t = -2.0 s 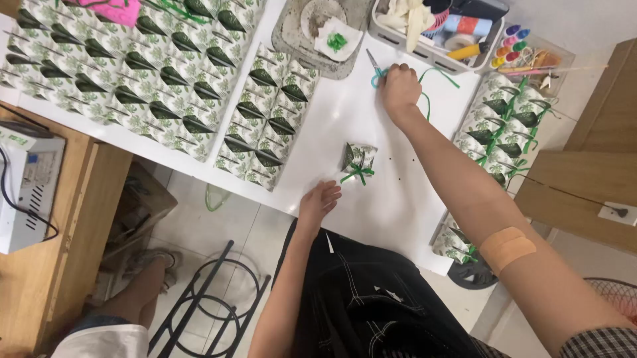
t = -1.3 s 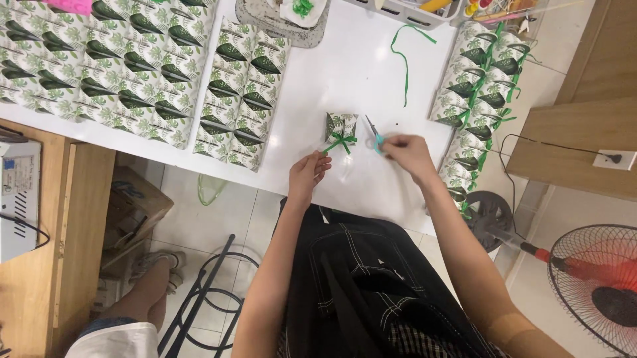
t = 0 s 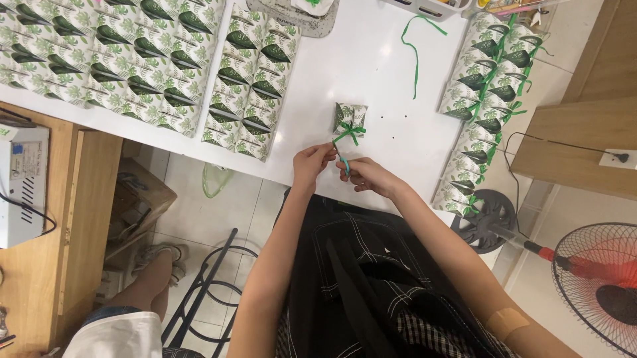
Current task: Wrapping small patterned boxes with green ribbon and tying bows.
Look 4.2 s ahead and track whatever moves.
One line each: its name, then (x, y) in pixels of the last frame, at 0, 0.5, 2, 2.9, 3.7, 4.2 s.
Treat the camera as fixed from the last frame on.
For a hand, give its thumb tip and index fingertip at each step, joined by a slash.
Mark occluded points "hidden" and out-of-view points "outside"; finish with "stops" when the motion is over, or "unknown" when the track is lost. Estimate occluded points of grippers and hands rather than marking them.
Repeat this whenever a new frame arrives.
small teal-handled scissors: (344, 162) (345, 163) (346, 161) (347, 161) (344, 160) (371, 155)
left hand: (329, 145)/(332, 148) (329, 146)/(333, 148) (329, 146)/(333, 146) (328, 146)/(331, 148) (328, 146)/(332, 148) (310, 127)/(312, 128)
right hand: (338, 162)/(345, 177) (338, 163)/(346, 177) (342, 163)/(351, 175) (342, 161)/(349, 173) (340, 160)/(347, 173) (368, 157)/(375, 172)

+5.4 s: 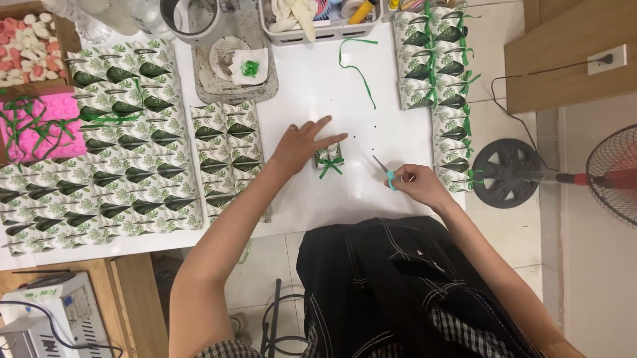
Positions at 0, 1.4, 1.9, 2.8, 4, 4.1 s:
small teal-handled scissors: (387, 174) (390, 184) (374, 185) stops
leaf-patterned box with green bow: (326, 156) (420, 132) (425, 125) stops
left hand: (303, 143)/(344, 130) (426, 144)/(419, 119) (433, 136)/(414, 105) (432, 138)/(410, 109) (445, 283)/(439, 285) (415, 282)/(410, 286)
right hand: (390, 183)/(393, 185) (414, 206)/(412, 200) (480, 128)/(484, 117) (471, 128)/(468, 121) (352, 140)/(351, 133) (348, 173)/(348, 168)

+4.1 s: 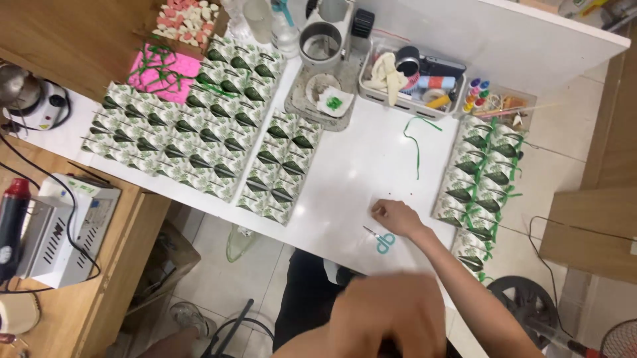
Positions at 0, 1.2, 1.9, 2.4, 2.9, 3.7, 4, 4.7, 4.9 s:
leaf-patterned box: (308, 130) (329, 126) (368, 204) (366, 196) (371, 190) stops
length of green ribbon: (411, 137) (411, 137) (421, 146) (402, 190) (395, 202) (395, 207) (388, 199) (371, 206) (373, 204)
left hand: (418, 268)/(409, 277) (319, 121)/(328, 115) (365, 208)/(371, 205) (362, 198)/(371, 188) (363, 196)/(364, 185) (372, 200)/(371, 198) (358, 203)/(355, 199) (347, 235)/(345, 232) (353, 238)/(351, 235)
right hand: (376, 215)/(377, 212) (400, 225)/(404, 221) (427, 177)/(424, 175) (416, 178)/(411, 181) (394, 193)/(391, 196) (381, 194)/(381, 196) (409, 186)/(405, 188) (396, 206)/(413, 196) (398, 204)/(406, 197)

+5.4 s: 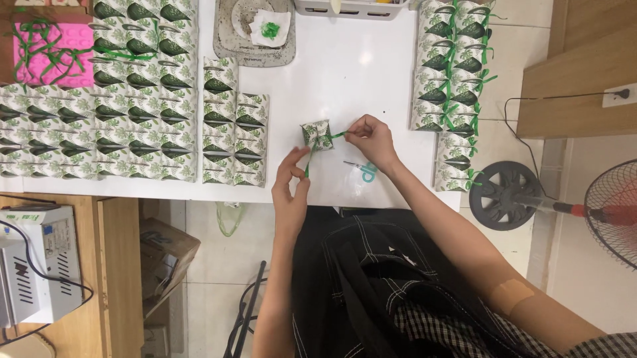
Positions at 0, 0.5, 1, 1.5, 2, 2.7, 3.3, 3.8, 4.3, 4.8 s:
length of green ribbon: (324, 139) (333, 136) (337, 128) (337, 126) (333, 129) (328, 148) (320, 153) (322, 151) (326, 155) (322, 159)
left hand: (307, 179)/(304, 181) (333, 144)/(329, 129) (336, 138)/(334, 134) (339, 138)/(336, 135) (335, 139)/(335, 133) (324, 146)/(322, 142) (322, 177)/(324, 168) (322, 176)/(323, 169) (322, 173)/(322, 167) (303, 167)/(304, 165)
right hand: (348, 137)/(353, 134) (338, 140)/(344, 113) (337, 134)/(343, 111) (341, 130)/(348, 110) (345, 120)/(338, 124) (342, 153)/(339, 157) (329, 148)/(325, 147) (327, 150)/(332, 152) (331, 158)/(336, 167) (342, 151)/(342, 157)

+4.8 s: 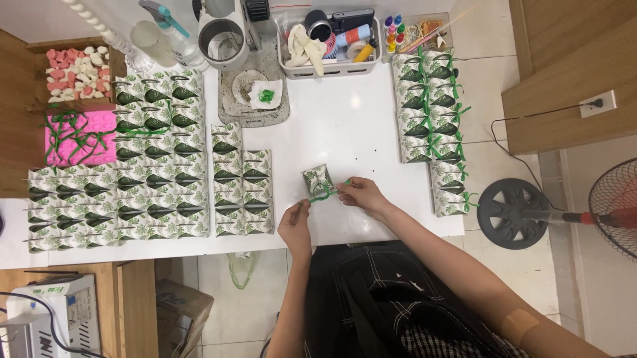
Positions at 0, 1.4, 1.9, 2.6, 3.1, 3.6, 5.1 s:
length of green ribbon: (322, 195) (325, 187) (323, 187) (324, 187) (325, 188) (329, 187) (321, 181)
left hand: (305, 205)/(306, 203) (317, 196)/(314, 192) (314, 193)/(312, 192) (312, 191)/(311, 193) (320, 198)/(320, 198) (324, 191)/(322, 191) (315, 185)/(313, 180)
right hand: (340, 186)/(341, 192) (333, 186)/(340, 185) (329, 186)/(341, 186) (334, 182)/(341, 183) (339, 192)/(336, 192) (332, 188)/(326, 179) (326, 176)/(325, 174)

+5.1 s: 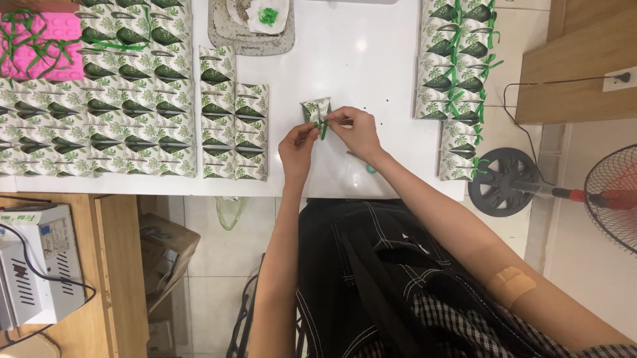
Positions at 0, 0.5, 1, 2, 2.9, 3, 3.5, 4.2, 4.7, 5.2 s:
length of green ribbon: (323, 126) (328, 131) (328, 134) (328, 129) (330, 131) (330, 132) (332, 133) (331, 134) (327, 137) (331, 139)
left hand: (316, 131)/(314, 125) (326, 133)/(326, 126) (329, 136)/(329, 127) (327, 133)/(325, 131) (330, 138)/(327, 136) (329, 138)/(326, 135) (331, 137)/(325, 136) (325, 133)/(326, 133) (331, 142)/(325, 137) (329, 142)/(328, 139)
right hand: (330, 122)/(328, 119) (335, 130)/(334, 125) (335, 137)/(332, 132) (334, 127)/(335, 129) (336, 130)/(336, 129) (335, 131)/(335, 131) (335, 131)/(334, 130) (337, 129)/(335, 123) (338, 137)/(335, 125) (336, 139)/(329, 132)

